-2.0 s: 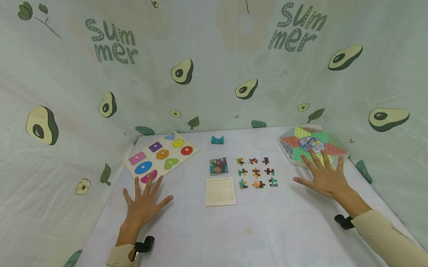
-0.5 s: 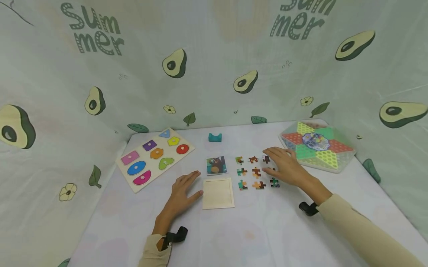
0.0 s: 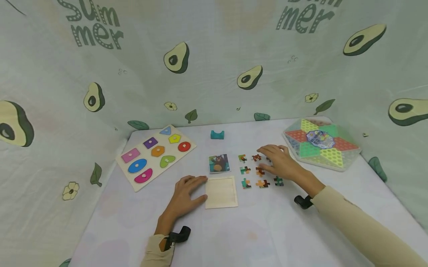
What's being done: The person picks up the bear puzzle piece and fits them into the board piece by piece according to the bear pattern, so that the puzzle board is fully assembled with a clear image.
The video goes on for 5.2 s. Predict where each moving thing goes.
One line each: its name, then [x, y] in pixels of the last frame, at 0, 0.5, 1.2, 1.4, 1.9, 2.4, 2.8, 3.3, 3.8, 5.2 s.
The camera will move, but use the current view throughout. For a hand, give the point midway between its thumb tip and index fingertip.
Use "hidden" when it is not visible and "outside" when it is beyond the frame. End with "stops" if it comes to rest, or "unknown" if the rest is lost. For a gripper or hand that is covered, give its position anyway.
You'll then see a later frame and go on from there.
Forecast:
green and brown jigsaw piece: [243, 158] [243, 158] [243, 158] [242, 157] [244, 155] [243, 157] [242, 160] [235, 166] [230, 171] [217, 180]
right hand: [261, 160] [252, 159] [244, 159] [245, 159] [247, 157] [246, 160] [244, 163] [238, 170] [233, 176] [219, 185]

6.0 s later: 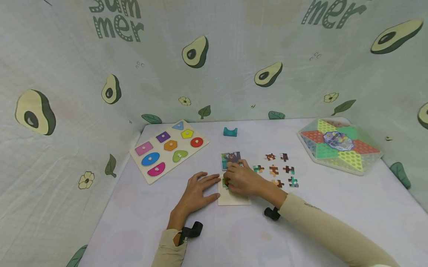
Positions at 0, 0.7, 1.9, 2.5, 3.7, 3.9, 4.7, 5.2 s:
right hand: [228, 185] [226, 185] [257, 168] [270, 161] [274, 157] [274, 157] [276, 158] [272, 162]

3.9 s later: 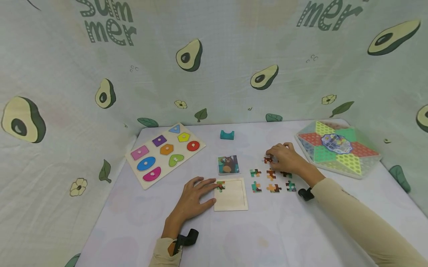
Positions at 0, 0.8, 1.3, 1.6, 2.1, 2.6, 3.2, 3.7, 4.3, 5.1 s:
reddish-brown bear face jigsaw piece: [268, 159] [269, 160] [266, 163] [264, 165] [261, 170] [257, 174] [252, 179] [246, 181] [239, 183] [232, 184]
right hand: [271, 161] [272, 162] [269, 166] [268, 168] [264, 172] [261, 177] [255, 182] [248, 185] [241, 187] [234, 187]

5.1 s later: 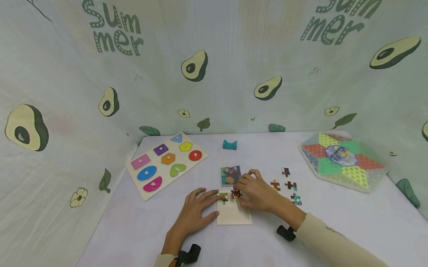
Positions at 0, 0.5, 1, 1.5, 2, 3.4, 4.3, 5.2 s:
left hand: [221, 207] [221, 207] [221, 206] [221, 206] [226, 199] [229, 205] stops
right hand: [238, 197] [236, 198] [235, 198] [235, 200] [235, 200] [286, 171] [291, 171] [290, 170]

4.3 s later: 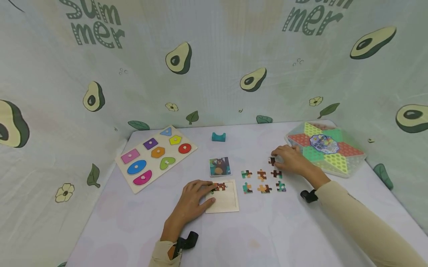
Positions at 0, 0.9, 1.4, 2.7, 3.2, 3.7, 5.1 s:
dark purple jigsaw piece: [272, 161] [272, 159] [269, 161] [255, 172] [247, 176] [242, 180] [230, 187]
right hand: [276, 161] [276, 160] [271, 163] [257, 174] [249, 180] [243, 183] [231, 190]

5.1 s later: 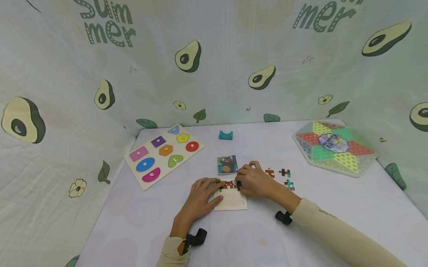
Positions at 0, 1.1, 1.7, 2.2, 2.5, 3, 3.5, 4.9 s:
teal and orange jigsaw piece: [254, 173] [254, 173] [254, 173] [254, 173] [254, 172] [254, 171] [255, 170] [233, 183]
left hand: [225, 192] [227, 190] [239, 193] [235, 193] [228, 190] [220, 191] stops
right hand: [240, 187] [240, 189] [262, 173] [260, 174] [257, 175] [257, 173] [258, 173] [236, 186]

